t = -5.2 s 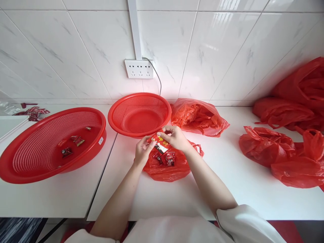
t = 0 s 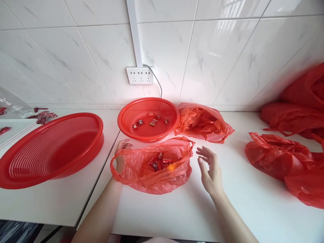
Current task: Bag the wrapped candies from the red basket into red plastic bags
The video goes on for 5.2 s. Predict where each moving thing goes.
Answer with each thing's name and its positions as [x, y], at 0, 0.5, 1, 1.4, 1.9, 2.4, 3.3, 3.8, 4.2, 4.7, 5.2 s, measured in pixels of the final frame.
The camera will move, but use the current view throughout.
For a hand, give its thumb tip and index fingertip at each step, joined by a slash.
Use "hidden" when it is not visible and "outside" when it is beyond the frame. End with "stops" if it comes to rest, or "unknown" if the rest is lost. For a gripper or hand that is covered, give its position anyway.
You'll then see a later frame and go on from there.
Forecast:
red plastic bag: [156, 167] [158, 163] [156, 165] [154, 167] [139, 174] [163, 163] [155, 153] [164, 160] [174, 152] [173, 154] [254, 170]
left hand: [131, 146]/[131, 143] [136, 144]/[135, 149] unknown
right hand: [200, 159]/[203, 147] [192, 160]/[194, 149] [198, 162]/[197, 157] [197, 156]/[191, 156] [211, 114]/[213, 108] [179, 132]/[172, 132] [178, 139]/[166, 129] [177, 130]/[173, 130] [207, 136]/[205, 139] [170, 162]/[169, 141] [262, 154]/[252, 152]

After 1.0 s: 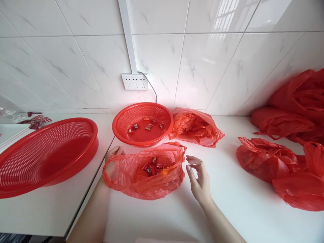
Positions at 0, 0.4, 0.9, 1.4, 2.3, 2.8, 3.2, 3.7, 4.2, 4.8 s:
red plastic bag: [148, 171] [146, 173] [115, 187] [148, 172] [142, 162] [153, 167] [164, 159] [166, 160] [242, 174] [269, 184]
right hand: [189, 167]/[189, 163] [188, 161]/[183, 161] [193, 125]/[196, 120] [168, 140]/[161, 140] [166, 147]/[156, 137] [168, 137]/[165, 136] [197, 142]/[196, 145] [163, 167]/[163, 146] [250, 159]/[241, 157] [218, 126]/[213, 122]

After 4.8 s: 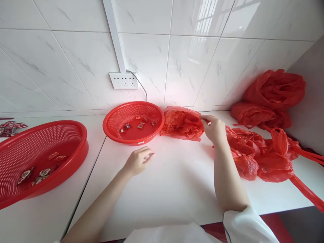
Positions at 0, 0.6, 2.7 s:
red plastic bag: hidden [192, 125] [196, 119]
left hand: [153, 155]/[154, 157] [186, 119]/[186, 121] [184, 119]/[187, 115]

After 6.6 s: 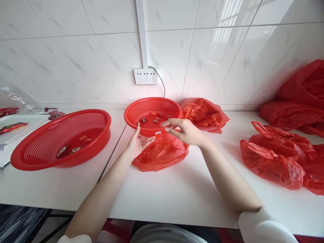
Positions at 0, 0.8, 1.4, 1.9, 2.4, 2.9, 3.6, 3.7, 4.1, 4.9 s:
small red basket: [153, 115] [146, 103] [147, 99] [151, 97] [152, 99] [152, 103] [153, 101] [154, 99] [153, 97] [158, 95]
dark red wrapped candy: hidden [167, 99] [167, 99] [166, 135] [164, 141] [166, 159] stops
red and gold wrapped candy: hidden hidden [155, 133] [155, 133] [155, 133] [157, 135] [173, 155] stops
left hand: [141, 127]/[149, 131] [143, 139]/[148, 136] [147, 140]/[152, 135] [147, 141]/[150, 134] [148, 141]/[152, 135] stops

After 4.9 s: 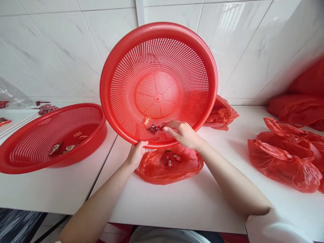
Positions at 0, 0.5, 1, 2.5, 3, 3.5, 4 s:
small red basket: [158, 86] [157, 91] [151, 93] [158, 85] [177, 100] [151, 97] [150, 96]
orange wrapped candy: [146, 122] [146, 122] [146, 122] [146, 122] [146, 122] [163, 136] [166, 140]
dark red wrapped candy: [153, 129] [159, 141] [168, 156] hidden hidden hidden hidden
red and silver wrapped candy: [163, 127] [163, 127] [165, 135] [166, 141] [161, 148] [155, 155] [155, 155]
left hand: [149, 141]/[152, 135] [149, 140]/[154, 135] [147, 138]/[153, 134] [148, 140]/[153, 137] [155, 146]/[158, 141] [144, 137]/[148, 136] [143, 137]/[147, 137]
right hand: [165, 130]/[162, 131] [160, 150]/[152, 137] [166, 137]/[161, 130] [166, 136]/[165, 142] [158, 145]/[154, 125] [165, 137]/[158, 137] [169, 142]/[166, 140]

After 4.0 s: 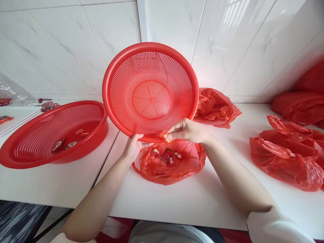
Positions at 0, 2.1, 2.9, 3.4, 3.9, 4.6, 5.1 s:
red plastic bag: [171, 162] [171, 162] [171, 162] [170, 161] [170, 162] [167, 150] [158, 146]
small red basket: [150, 92] [145, 105] stops
large red basket: [54, 134] [18, 171] [37, 143] stops
right hand: [169, 139]/[166, 137] [136, 148]/[138, 131] [120, 144]/[111, 128] [209, 150]/[205, 144] [198, 153]/[200, 156] [180, 114]/[171, 115] [175, 115]/[172, 114]

